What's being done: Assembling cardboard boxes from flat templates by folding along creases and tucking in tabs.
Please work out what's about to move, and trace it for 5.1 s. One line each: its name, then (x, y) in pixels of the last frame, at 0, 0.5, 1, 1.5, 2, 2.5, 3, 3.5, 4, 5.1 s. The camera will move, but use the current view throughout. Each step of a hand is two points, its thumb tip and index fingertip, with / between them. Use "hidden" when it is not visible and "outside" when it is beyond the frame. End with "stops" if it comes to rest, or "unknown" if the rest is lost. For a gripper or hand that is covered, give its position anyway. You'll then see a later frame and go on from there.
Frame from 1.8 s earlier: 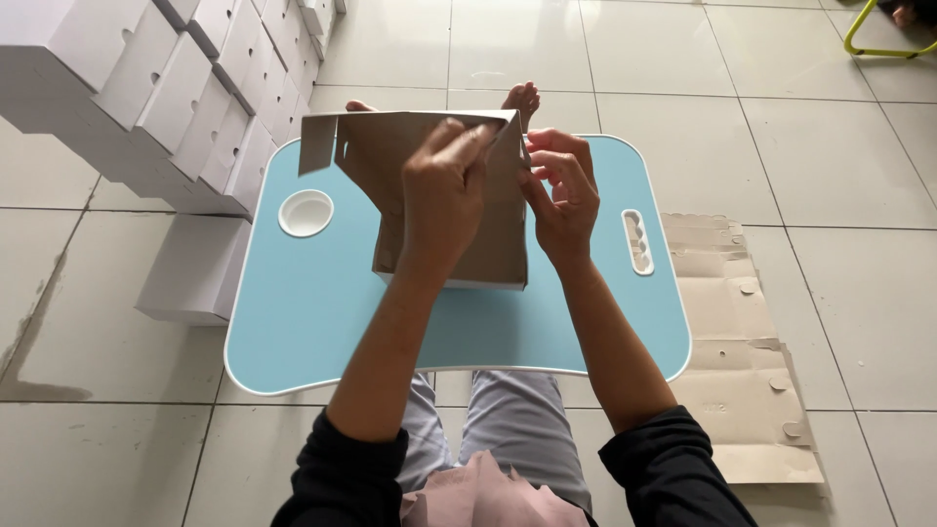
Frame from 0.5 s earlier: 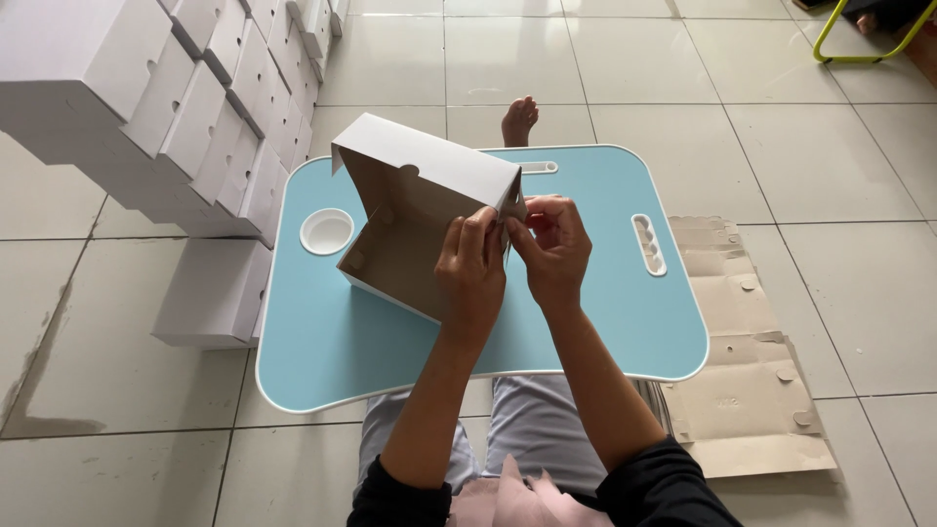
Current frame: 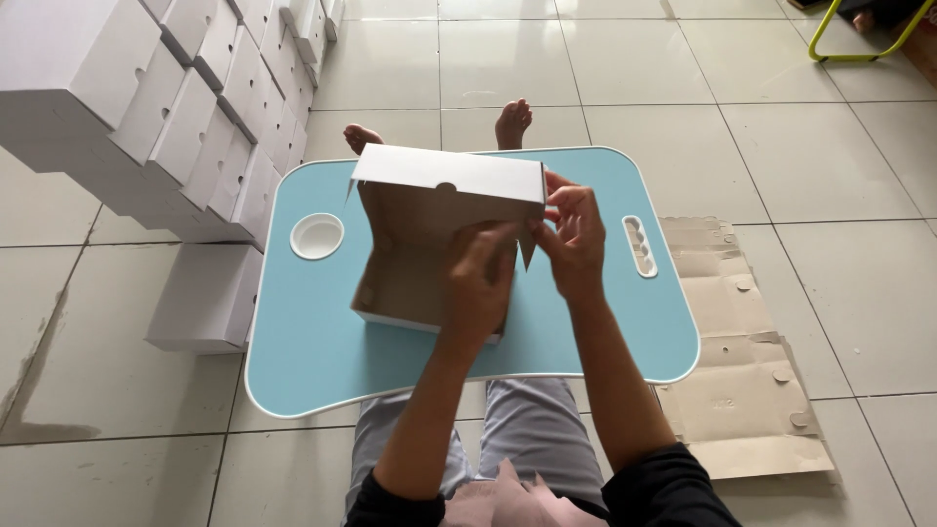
white cardboard box: (444, 237) (491, 247) (506, 264) (513, 271) (533, 256) (542, 257) (531, 255) (527, 261) (488, 272) (486, 287)
left hand: (507, 243)/(512, 219) (439, 232)/(391, 195) (457, 264)/(438, 230) (441, 267)/(442, 263) (475, 265)/(466, 252) (471, 263)/(469, 259) (461, 261)/(457, 258) (454, 266)/(438, 261) (418, 264)/(402, 234) (367, 267)/(372, 226)
right hand: (525, 219)/(549, 202) (599, 175)/(609, 169) (481, 199)/(471, 197) (514, 195)/(501, 195) (504, 247)/(500, 241) (499, 265)/(492, 260) (473, 269)/(478, 260) (453, 251)/(449, 236) (592, 289)/(609, 244) (577, 251)/(563, 219)

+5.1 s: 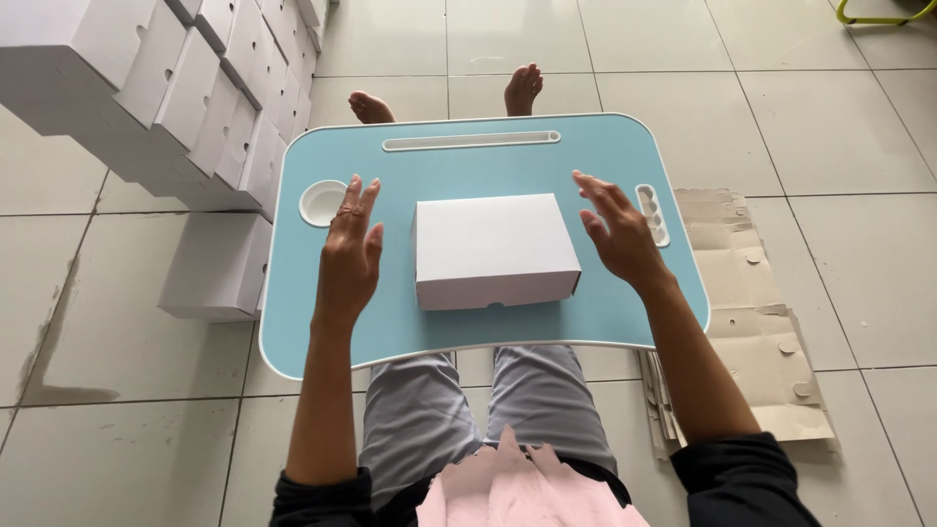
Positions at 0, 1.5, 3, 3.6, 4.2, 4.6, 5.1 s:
white cardboard box: (493, 249) (323, 249) (192, 249) stops
cardboard box template: (736, 315) (736, 315) (736, 315) (736, 315) (736, 315) (758, 323) (771, 307)
left hand: (374, 226)/(379, 184) (308, 317)/(293, 283) (350, 238)/(331, 204) (521, 218)/(504, 181) (537, 212)/(518, 178) stops
right hand: (587, 212)/(573, 179) (381, 233)/(381, 194) (357, 221)/(348, 201) (683, 225)/(675, 215) (640, 343)/(658, 323) (671, 350)/(675, 348) (726, 337)/(724, 339)

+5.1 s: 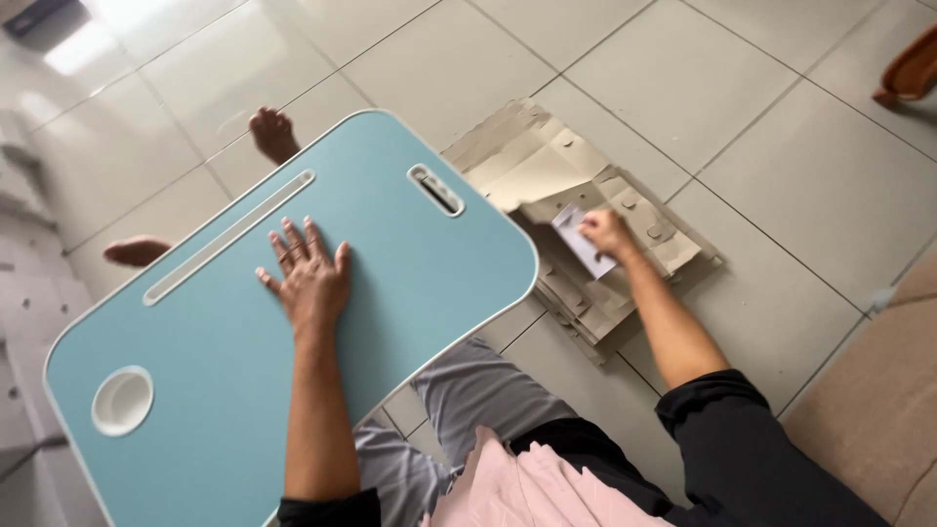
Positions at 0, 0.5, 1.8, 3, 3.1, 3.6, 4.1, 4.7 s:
cardboard box template: (571, 205) (476, 212) (161, 348) (175, 366) (170, 383) (215, 318) (224, 292) (229, 297)
left hand: (343, 245)/(308, 223) (326, 247)/(296, 220) (322, 428)/(293, 386) (323, 438)/(316, 388) (316, 438)/(312, 403) (217, 322)/(171, 298) (327, 291)/(320, 260) (306, 282)/(266, 260)
right hand: (577, 235)/(578, 236) (484, 156)/(489, 161) (406, 350)/(376, 328) (430, 344)/(393, 325) (428, 337)/(410, 334) (342, 204)/(339, 182) (272, 191)/(265, 166) (274, 230)/(283, 226)

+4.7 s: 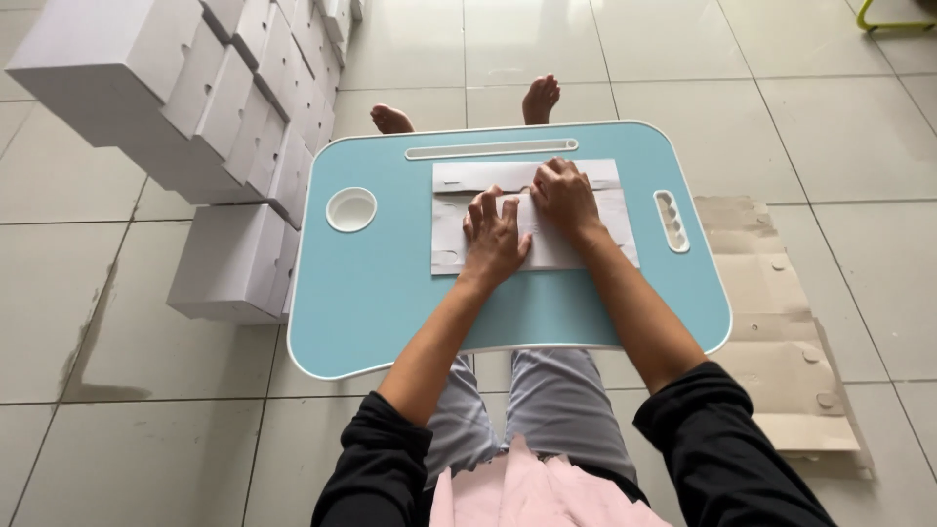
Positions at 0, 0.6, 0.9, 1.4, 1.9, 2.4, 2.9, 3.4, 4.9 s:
left hand: (529, 239)/(516, 202) (507, 202)/(489, 172) (468, 202)/(449, 176) (466, 201)/(448, 174) (544, 231)/(536, 198) (486, 232)/(484, 202) (485, 221)/(470, 187) (487, 238)/(470, 191) (440, 331)/(438, 316)
right hand: (532, 184)/(540, 186) (528, 188)/(543, 165) (548, 185)/(570, 164) (477, 208)/(483, 181) (557, 190)/(575, 165) (556, 194)/(576, 172) (551, 195)/(553, 188) (533, 195)/(557, 186) (633, 316)/(639, 305)

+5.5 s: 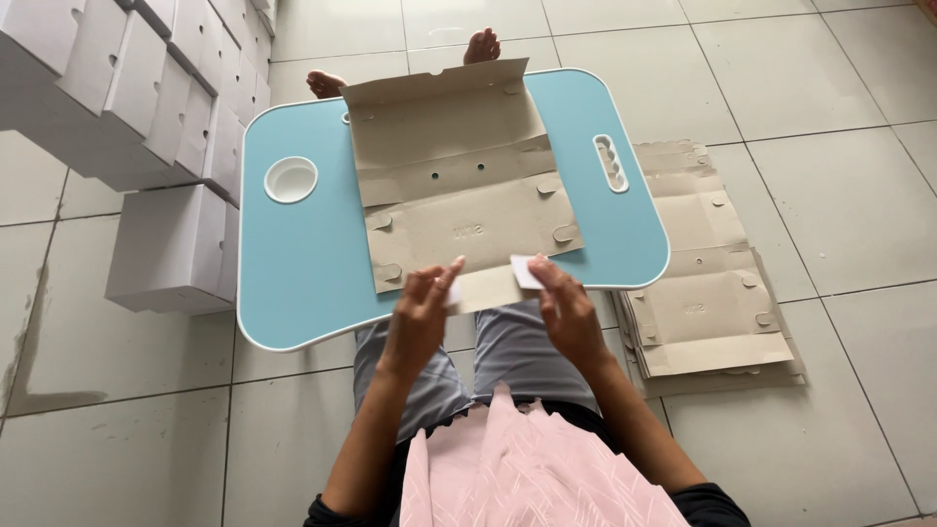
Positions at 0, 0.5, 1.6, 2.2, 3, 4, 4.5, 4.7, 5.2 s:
cardboard box template: (460, 187) (455, 182) (448, 185) (462, 181) (465, 189) (460, 204) stops
left hand: (443, 291)/(458, 263) (503, 335)/(520, 276) (340, 207)/(340, 180) (495, 195)/(489, 165) (503, 206)/(497, 175) (407, 138)/(397, 121) (408, 132)/(365, 69) (412, 127)/(401, 103) (401, 122)/(384, 86)
right hand: (544, 287)/(529, 266) (586, 194)/(575, 168) (494, 191)/(487, 166) (492, 194)/(488, 169) (480, 110)/(477, 104) (471, 111)/(474, 105) (448, 113)/(461, 62) (441, 118)/(457, 93) (547, 222)/(525, 190)

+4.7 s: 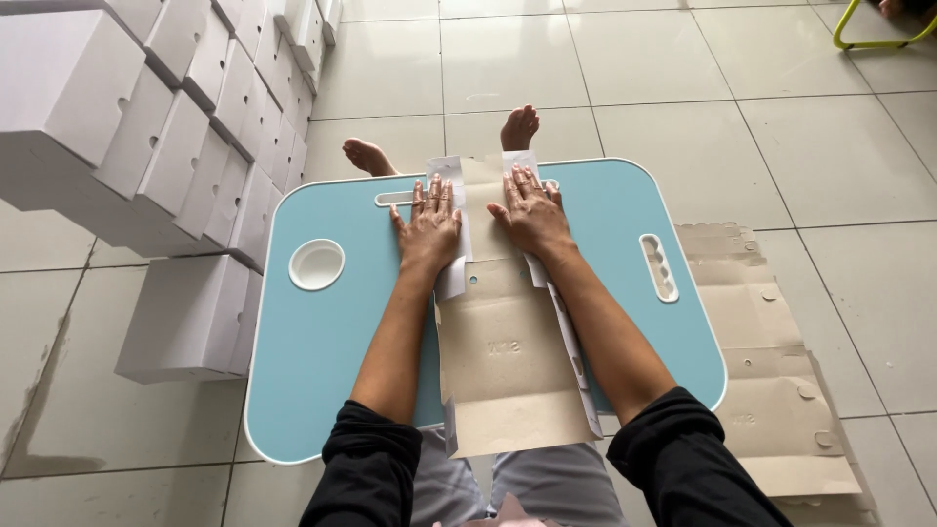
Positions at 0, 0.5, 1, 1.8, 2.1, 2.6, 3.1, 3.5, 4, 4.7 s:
cardboard box template: (501, 293) (500, 287) (513, 293) (515, 284) (513, 276) (488, 265) (490, 259) (501, 265) (523, 271) (534, 285)
left hand: (458, 211)/(448, 185) (447, 204)/(433, 169) (467, 433)/(463, 410) (446, 364)/(449, 360) (434, 347)/(436, 325) (536, 361)/(536, 340) (543, 356)/(540, 337) (561, 363)/(570, 340) (448, 332)/(455, 311) (487, 377)/(475, 344)
right hand: (488, 204)/(505, 175) (607, 348)/(579, 300) (579, 435)/(574, 383) (587, 356)/(602, 367) (572, 336)/(581, 348) (563, 347)/(553, 337) (558, 341)/(553, 323) (574, 334)/(572, 315) (620, 324)/(611, 314) (520, 396)/(517, 377)

